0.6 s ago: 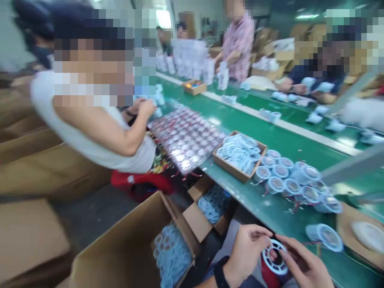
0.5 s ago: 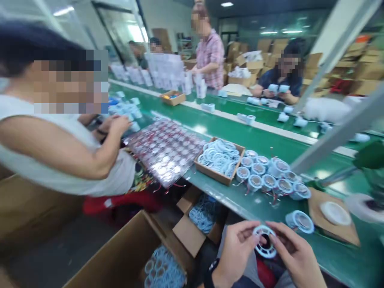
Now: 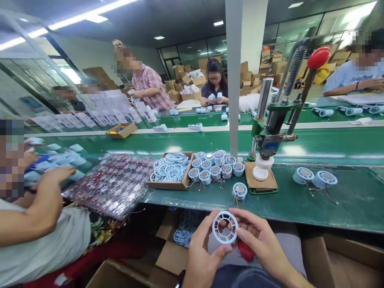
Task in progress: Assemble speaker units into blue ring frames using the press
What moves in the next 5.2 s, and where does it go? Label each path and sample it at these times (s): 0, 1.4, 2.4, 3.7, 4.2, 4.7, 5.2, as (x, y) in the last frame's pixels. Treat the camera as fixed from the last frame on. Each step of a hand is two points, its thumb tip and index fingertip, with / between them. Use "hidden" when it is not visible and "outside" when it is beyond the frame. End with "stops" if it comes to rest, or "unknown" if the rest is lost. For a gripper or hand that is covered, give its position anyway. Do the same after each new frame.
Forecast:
light blue cylindrical ring frame: (225, 228) (225, 211) (224, 208) (231, 208) (231, 211) (232, 211) (194, 229)
left hand: (231, 245)/(218, 212) (229, 222)/(220, 204) (226, 218)/(220, 205) (235, 220)/(228, 200) (235, 225)/(226, 203) (235, 222)/(230, 198) (200, 227)/(197, 225)
right hand: (234, 229)/(225, 213) (229, 213)/(226, 202) (228, 212)/(230, 191) (235, 217)/(232, 200) (236, 215)/(232, 200) (236, 214)/(230, 200) (246, 219)/(239, 216)

